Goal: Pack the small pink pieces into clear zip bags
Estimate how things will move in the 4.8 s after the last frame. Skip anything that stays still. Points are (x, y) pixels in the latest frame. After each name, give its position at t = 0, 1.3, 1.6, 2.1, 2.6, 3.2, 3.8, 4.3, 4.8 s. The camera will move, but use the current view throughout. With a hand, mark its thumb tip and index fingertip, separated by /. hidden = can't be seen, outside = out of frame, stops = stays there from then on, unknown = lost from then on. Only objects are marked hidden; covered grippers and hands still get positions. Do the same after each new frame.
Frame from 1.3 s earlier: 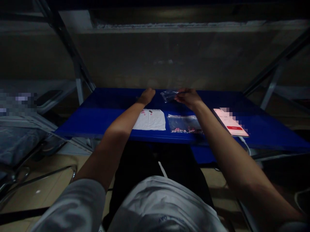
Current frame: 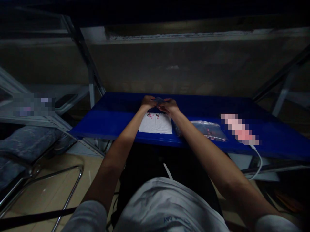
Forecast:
small clear zip bag: hidden hidden hidden hidden (213, 130) (200, 113) (184, 119) (168, 112) (167, 116)
left hand: (158, 102)/(156, 99) (150, 105)/(152, 104) (150, 108)/(152, 106) (182, 118)/(182, 115) (208, 135)/(206, 133) (204, 124)/(206, 122) (175, 115)/(177, 115) (171, 113)/(169, 115) (169, 118)/(169, 118)
right hand: (159, 104)/(164, 100) (158, 107)/(157, 107) (157, 108)/(156, 108) (191, 114)/(188, 114) (218, 130)/(220, 130) (204, 116)/(201, 117) (187, 118)/(188, 114) (181, 111)/(183, 111) (167, 115)/(167, 117)

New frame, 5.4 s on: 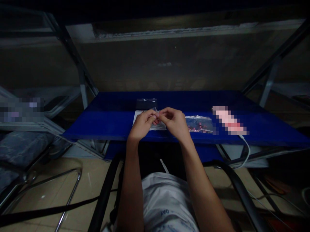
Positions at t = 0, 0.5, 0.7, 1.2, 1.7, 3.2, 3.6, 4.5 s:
small clear zip bag: (156, 115) (158, 115) (158, 113) (161, 114) (163, 112) (158, 105) stops
left hand: (157, 117)/(159, 119) (160, 117)/(160, 120) (161, 116)/(163, 119) (158, 116)/(158, 118) (157, 113)/(164, 111) (153, 107)/(156, 105) (152, 108)/(155, 108) (150, 108)/(155, 109)
right hand: (155, 113)/(157, 116) (161, 113)/(159, 118) (159, 112)/(160, 117) (166, 111)/(167, 115) (164, 111)/(166, 115) (164, 103)/(160, 106) (160, 105)/(158, 107) (161, 102)/(160, 105)

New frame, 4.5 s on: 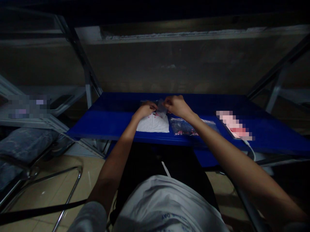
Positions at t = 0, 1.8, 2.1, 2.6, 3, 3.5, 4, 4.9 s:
left hand: (154, 110)/(158, 111) (153, 108)/(155, 106) (152, 106)/(155, 104) (144, 112)/(146, 112) (143, 111)/(146, 111) (151, 115)/(151, 116) (186, 118)/(188, 118) (206, 120)/(208, 123)

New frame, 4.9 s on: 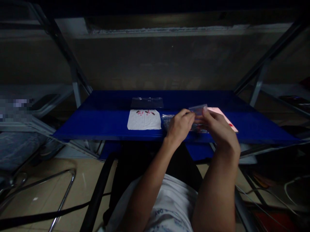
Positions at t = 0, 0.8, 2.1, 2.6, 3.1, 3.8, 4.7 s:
small clear zip bag: (198, 113) (158, 117) (154, 115) (154, 112) (152, 112) (157, 112) (154, 114)
left hand: (195, 116)/(197, 118) (155, 112)/(154, 110) (157, 118)/(155, 117) (154, 113)/(154, 114) (148, 110)/(150, 112) (151, 114)/(155, 111) (150, 117)/(151, 113)
right hand: (200, 107)/(195, 114) (161, 117)/(161, 115) (153, 113)/(152, 115) (155, 110)/(152, 113) (156, 112)/(155, 114) (162, 105)/(162, 108) (158, 115)/(160, 115)

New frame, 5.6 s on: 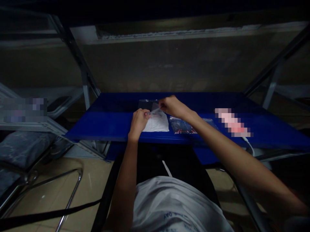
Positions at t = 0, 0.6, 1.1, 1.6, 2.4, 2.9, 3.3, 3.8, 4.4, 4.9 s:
small clear zip bag: (156, 110) (155, 109) (157, 110) (158, 109) (160, 107) (163, 105) (162, 107) (149, 100) (143, 102) (144, 102)
left hand: (150, 116)/(151, 112) (150, 116)/(152, 116) (150, 115)/(152, 115) (150, 115)/(153, 115) (151, 115)/(154, 111) (156, 112)/(156, 110) (155, 109)/(155, 109) (144, 104)/(144, 100) (137, 103)/(141, 102) (139, 100)/(141, 98)
right hand: (164, 108)/(160, 110) (162, 110)/(156, 109) (163, 115)/(161, 114) (161, 114)/(160, 115) (160, 113)/(159, 110) (162, 110)/(163, 109) (166, 106)/(167, 103) (153, 104)/(153, 103) (148, 104)/(147, 100) (151, 103)/(148, 100)

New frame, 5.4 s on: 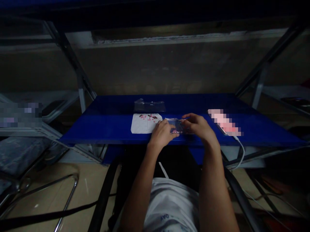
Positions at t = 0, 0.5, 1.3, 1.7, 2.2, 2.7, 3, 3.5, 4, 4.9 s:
small clear zip bag: (176, 126) (177, 125) (174, 122) (170, 113) (170, 121) (162, 118) stops
left hand: (178, 133)/(176, 128) (177, 130)/(177, 128) (170, 121)/(174, 121) (165, 117)/(165, 110) (163, 117)/(164, 118) (166, 121)/(162, 122) (168, 119)/(163, 122) (168, 121)/(164, 122) (166, 123)/(166, 123) (164, 121)/(165, 122)
right hand: (179, 120)/(181, 119) (185, 120)/(184, 120) (180, 111)/(180, 115) (171, 117)/(172, 111) (168, 119)/(168, 118) (169, 114)/(172, 112) (161, 115)/(161, 117) (162, 117)/(161, 119) (161, 118)/(162, 119) (161, 115)/(162, 119)

